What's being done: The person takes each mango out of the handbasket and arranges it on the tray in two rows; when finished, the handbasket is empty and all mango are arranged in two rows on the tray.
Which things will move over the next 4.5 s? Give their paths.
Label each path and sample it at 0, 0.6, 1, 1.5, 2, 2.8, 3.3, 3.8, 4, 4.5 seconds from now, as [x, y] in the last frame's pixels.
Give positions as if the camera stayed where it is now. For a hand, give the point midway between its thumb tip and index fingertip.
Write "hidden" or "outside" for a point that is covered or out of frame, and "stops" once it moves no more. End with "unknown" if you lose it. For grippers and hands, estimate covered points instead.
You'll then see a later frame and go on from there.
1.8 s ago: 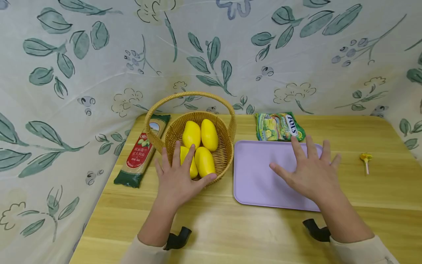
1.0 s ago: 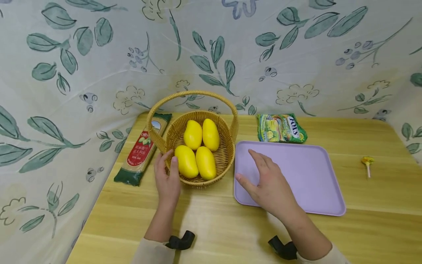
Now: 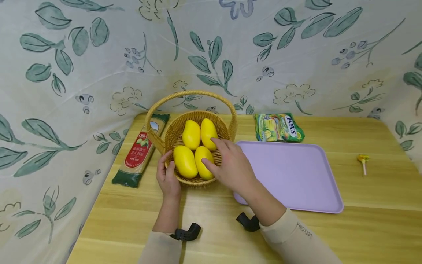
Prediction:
yellow mango: [204, 162] [202, 162] [202, 163] [201, 163] [204, 142] [228, 158] [256, 142] [249, 143] [246, 146] [244, 147]
right hand: [210, 151] [197, 157] [197, 159] [197, 158] [202, 134] [232, 151] [263, 133] [258, 137] [255, 141] [253, 142]

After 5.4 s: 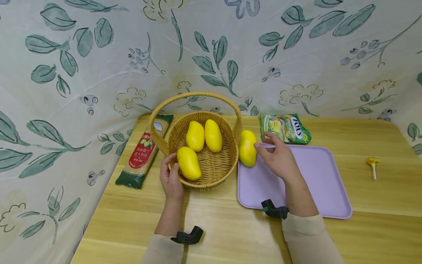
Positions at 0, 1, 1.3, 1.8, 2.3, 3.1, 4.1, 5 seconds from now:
yellow mango: [189, 164] [189, 164] [187, 162] [187, 162] [187, 162] [197, 148] [249, 163] [282, 150]
right hand: [262, 138] [189, 158] [184, 159] [185, 161] [186, 162] [199, 149] [251, 161] [287, 145]

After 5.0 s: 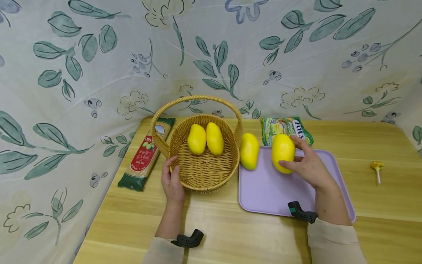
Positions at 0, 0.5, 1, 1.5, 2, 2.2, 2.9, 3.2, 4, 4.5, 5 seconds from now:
right hand: [289, 148] [289, 149] [290, 150] [292, 151] [295, 143] [287, 144] [220, 172] [207, 156] [208, 133] [210, 134] [212, 135]

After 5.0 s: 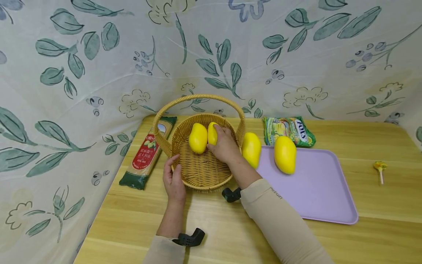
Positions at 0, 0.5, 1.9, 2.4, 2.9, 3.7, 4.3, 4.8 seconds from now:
yellow mango: [213, 134] [213, 132] [205, 155] [210, 169] [240, 158] [254, 164] [254, 179] [251, 190]
right hand: [214, 134] [214, 130] [210, 149] [215, 159] [248, 146] [259, 149] [258, 166] [253, 177]

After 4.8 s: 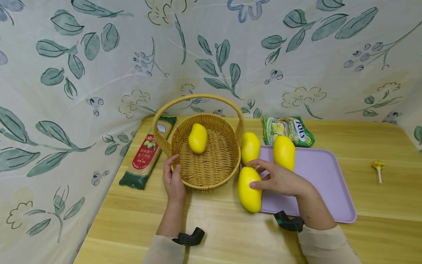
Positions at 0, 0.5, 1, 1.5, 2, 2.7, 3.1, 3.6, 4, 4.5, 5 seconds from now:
right hand: [252, 177] [252, 176] [253, 176] [259, 169] [236, 179] [196, 156] [183, 135] [191, 133] [194, 134] [195, 137] [196, 137]

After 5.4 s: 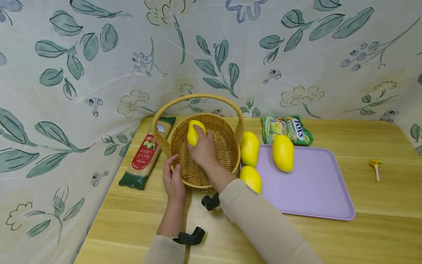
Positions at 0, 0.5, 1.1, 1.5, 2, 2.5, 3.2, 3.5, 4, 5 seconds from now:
yellow mango: [194, 132] [190, 131] [196, 143] [206, 154] [215, 173] [228, 195] [258, 177] [270, 175] [282, 178] [287, 191]
right hand: [194, 134] [189, 135] [198, 140] [211, 151] [220, 169] [230, 182] [262, 164] [274, 161] [283, 163] [289, 176]

